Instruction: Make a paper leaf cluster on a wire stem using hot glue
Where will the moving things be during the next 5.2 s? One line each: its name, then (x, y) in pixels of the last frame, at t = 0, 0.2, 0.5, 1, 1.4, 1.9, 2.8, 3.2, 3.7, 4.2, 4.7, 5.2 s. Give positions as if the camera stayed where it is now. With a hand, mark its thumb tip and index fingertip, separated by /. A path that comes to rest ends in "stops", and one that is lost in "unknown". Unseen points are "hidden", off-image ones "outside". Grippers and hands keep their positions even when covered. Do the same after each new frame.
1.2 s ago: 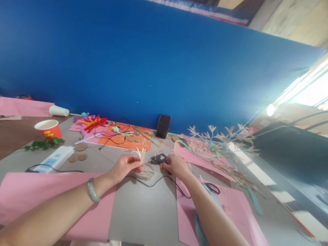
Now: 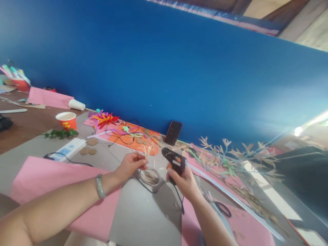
beige paper leaf cluster on wire stem: (147, 152) (147, 152) (147, 151) (150, 155) (156, 167) stops
left hand: (148, 160)/(147, 161) (148, 160)/(147, 161) (148, 159)/(146, 161) (150, 164)/(148, 166) (154, 174)/(151, 176) (154, 174)/(150, 175) (153, 173)/(149, 173) (154, 175)/(149, 174) (154, 174)/(149, 173) (154, 176)/(152, 172) stops
right hand: (168, 167)/(168, 171) (168, 167)/(170, 175) (165, 169)/(169, 179) (161, 167)/(164, 167) (159, 167)/(163, 172) (158, 170)/(162, 169) (157, 169)/(162, 168) (157, 170)/(161, 170) (157, 169)/(163, 171) (157, 169)/(161, 171) (157, 169)/(162, 171) (157, 168)/(162, 167)

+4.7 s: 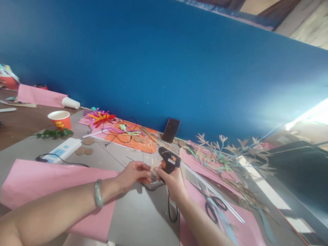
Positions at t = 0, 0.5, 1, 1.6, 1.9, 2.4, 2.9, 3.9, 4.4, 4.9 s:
beige paper leaf cluster on wire stem: (152, 167) (152, 167) (152, 166) (152, 165) (152, 162) (147, 152) stops
black hot glue gun: (170, 159) (169, 159) (169, 159) (170, 159) (171, 159) (164, 167) stops
left hand: (153, 174)/(150, 171) (152, 173)/(150, 170) (152, 173)/(150, 170) (153, 172)/(150, 171) (151, 170)/(148, 168) (148, 161)/(144, 159) stops
right hand: (155, 167)/(160, 168) (155, 166)/(160, 165) (155, 166)/(161, 166) (155, 165)/(160, 165) (158, 162)/(160, 165) (157, 170)/(157, 176) (156, 170)/(156, 178) (156, 171)/(155, 174) (156, 170)/(155, 175) (156, 170)/(158, 183)

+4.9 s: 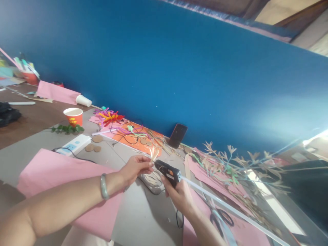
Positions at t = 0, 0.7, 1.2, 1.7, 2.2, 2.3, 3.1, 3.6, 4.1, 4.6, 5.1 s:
beige paper leaf cluster on wire stem: (154, 154) (153, 154) (154, 154) (154, 154) (153, 154) (154, 154) (153, 154) (155, 156) (157, 161) (159, 167) (159, 168)
black hot glue gun: (168, 172) (168, 173) (168, 173) (168, 173) (177, 167) (177, 165) (169, 171) (169, 173) (170, 174) (170, 170) (170, 170)
left hand: (155, 164)/(151, 163) (155, 163)/(151, 162) (155, 163)/(151, 163) (155, 164)/(152, 163) (154, 163)/(150, 161) (154, 162)/(150, 162) (154, 163)/(150, 163) (155, 165)/(151, 165) (157, 170)/(153, 169) (158, 174)/(155, 173) (159, 175)/(155, 174)
right hand: (162, 175)/(163, 188) (162, 175)/(162, 183) (162, 176)/(162, 183) (162, 175)/(161, 182) (170, 169)/(170, 175) (173, 167)/(174, 170) (177, 179)/(174, 173) (177, 181)/(177, 175) (175, 181)/(174, 173) (161, 174)/(159, 175) (160, 173)/(159, 177)

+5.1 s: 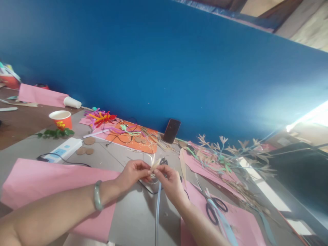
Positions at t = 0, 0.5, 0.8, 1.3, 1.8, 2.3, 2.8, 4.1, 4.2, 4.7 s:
right hand: (155, 169)/(154, 173) (155, 169)/(153, 173) (155, 169)/(153, 173) (155, 170)/(153, 174) (155, 170)/(153, 174) (156, 170)/(153, 174) (157, 174)/(153, 172) (158, 176)/(154, 172) (158, 176)/(154, 171) (153, 174)/(154, 174)

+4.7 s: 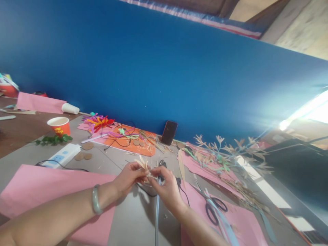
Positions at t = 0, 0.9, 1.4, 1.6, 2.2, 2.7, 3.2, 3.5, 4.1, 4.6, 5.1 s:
beige paper leaf cluster on wire stem: (145, 166) (146, 168) (146, 167) (146, 168) (145, 170) (146, 175) (148, 178) (149, 178) (148, 179) (141, 162) (134, 151)
left hand: (150, 172)/(148, 170) (152, 175)/(149, 176) (151, 173)/(149, 174) (150, 174)/(149, 176) (150, 174)/(148, 180) (149, 176)/(149, 181) (148, 178)/(149, 180) (148, 177)/(150, 179) (149, 178)/(151, 179) (143, 164)/(144, 164) (139, 153)/(138, 154)
right hand: (151, 176)/(152, 176) (151, 173)/(150, 178) (150, 173)/(151, 178) (150, 174)/(150, 177) (150, 174)/(149, 178) (152, 177)/(154, 176) (153, 177)/(154, 179) (154, 176)/(153, 178) (153, 178)/(153, 179) (161, 171)/(163, 172) (155, 175)/(155, 176)

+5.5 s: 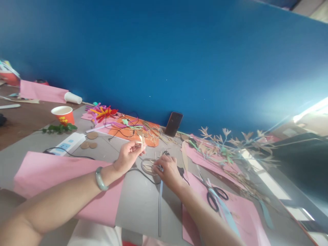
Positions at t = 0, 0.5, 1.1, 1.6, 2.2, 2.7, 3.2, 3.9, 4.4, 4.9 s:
beige paper leaf cluster on wire stem: (141, 142) (144, 145) (150, 154) (150, 157) (152, 162) (152, 163) (152, 163) (151, 163) (153, 165) (153, 166)
single beige paper leaf: hidden (155, 157) (159, 156) (160, 156) (160, 159) (161, 160) (162, 160) (161, 158) (160, 161) (160, 162)
left hand: (146, 146)/(144, 147) (147, 149)/(146, 151) (153, 158)/(152, 160) (154, 159)/(152, 162) (153, 162)/(151, 165) (152, 163)/(150, 167) (153, 164)/(150, 167) (152, 163)/(150, 166) (150, 163)/(153, 164) (150, 163)/(153, 164)
right hand: (155, 166)/(154, 166) (156, 162)/(156, 165) (162, 158)/(163, 158) (166, 160)/(165, 159) (168, 156)/(167, 159) (166, 158)/(166, 160) (168, 157)/(168, 160) (168, 157)/(169, 161) (165, 161)/(166, 166) (164, 163)/(165, 167)

